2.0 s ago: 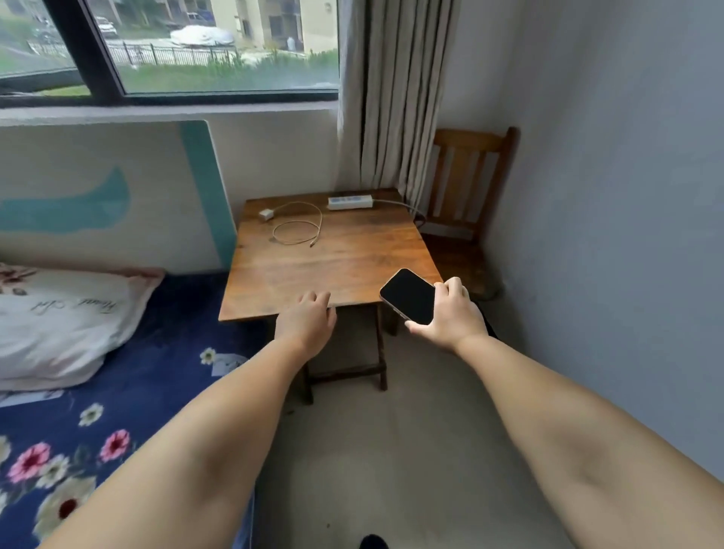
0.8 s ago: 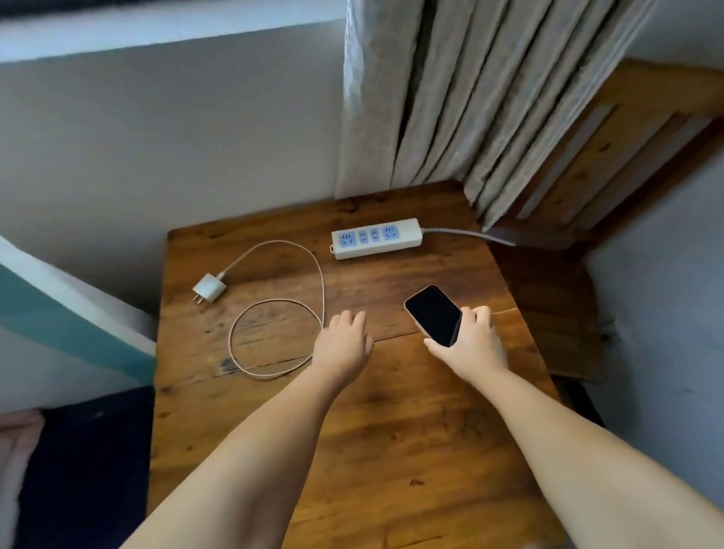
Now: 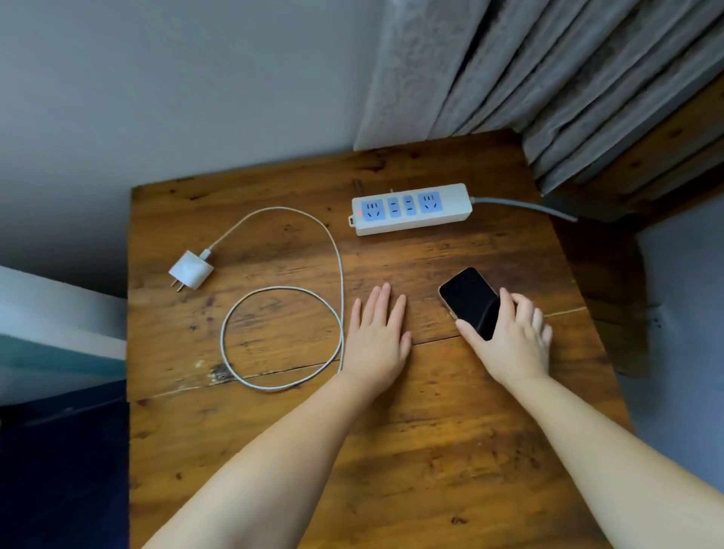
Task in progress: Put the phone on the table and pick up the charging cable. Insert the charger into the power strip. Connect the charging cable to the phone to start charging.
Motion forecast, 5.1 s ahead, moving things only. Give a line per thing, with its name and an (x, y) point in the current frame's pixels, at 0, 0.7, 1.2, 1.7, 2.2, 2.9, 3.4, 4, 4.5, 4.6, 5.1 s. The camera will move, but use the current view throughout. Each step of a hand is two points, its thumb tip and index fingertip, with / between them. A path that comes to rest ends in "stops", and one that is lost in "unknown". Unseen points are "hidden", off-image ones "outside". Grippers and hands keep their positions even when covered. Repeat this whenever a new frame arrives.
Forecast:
black smartphone: (473, 301) (461, 305) (461, 305) (461, 305) (461, 305) (461, 305) (461, 305) (461, 305) (461, 305) (461, 305) (500, 312)
white charger plug: (191, 269) (191, 269) (188, 262) (377, 193) (424, 189) (406, 195) (411, 196) stops
white charging cable: (328, 306) (307, 307) (279, 314) (349, 292) (385, 287) (381, 287) (384, 283) (414, 264) (513, 253) stops
left hand: (411, 326)/(402, 290) (279, 371)/(271, 374) (240, 367)/(240, 373) (320, 327)/(319, 329) (360, 314)/(360, 314) (354, 310)/(355, 309) (356, 302)/(356, 304) (390, 309)/(385, 310) (440, 310)/(450, 316) (445, 305)/(453, 298) (469, 295)/(468, 290)
right hand: (461, 317)/(505, 290) (274, 233)/(267, 215) (214, 254)/(219, 249) (396, 184)/(401, 183) (439, 173)/(441, 169) (403, 194)/(399, 173) (413, 208)/(405, 180) (388, 306)/(371, 299) (514, 308)/(508, 318) (516, 303)/(511, 316) (516, 287)/(511, 304)

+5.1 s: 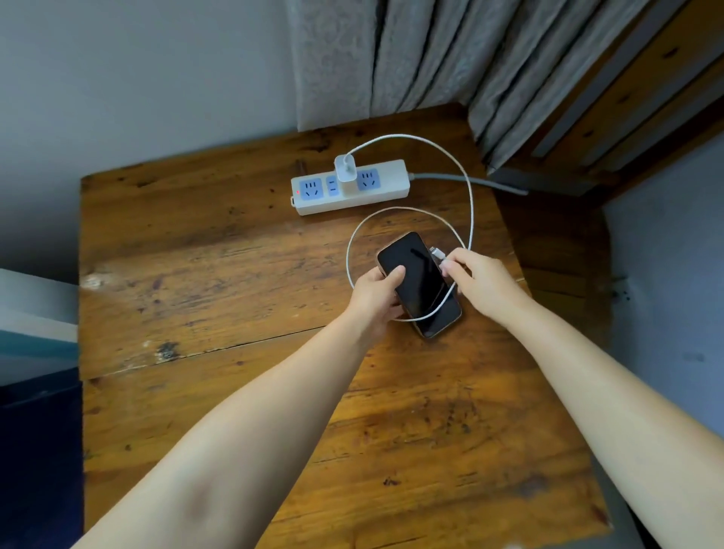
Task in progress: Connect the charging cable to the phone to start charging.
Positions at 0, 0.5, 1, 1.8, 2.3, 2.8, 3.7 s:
black smartphone: (419, 284) (257, 257) (214, 275) (185, 276) (183, 298) (161, 307) (150, 349)
white charging cable: (449, 226) (393, 236) (327, 263) (306, 285) (291, 357) (278, 358) (283, 338)
left hand: (403, 270)/(406, 266) (237, 252)/(240, 245) (191, 271)/(201, 264) (164, 259)/(182, 251) (123, 266)/(179, 267) (105, 278)/(152, 276) (61, 335)/(103, 331)
right hand: (444, 260)/(441, 278) (341, 265)/(330, 280) (279, 297)/(260, 307) (249, 329)/(250, 347) (222, 286)/(201, 295) (200, 295)/(185, 299) (177, 335)/(172, 338)

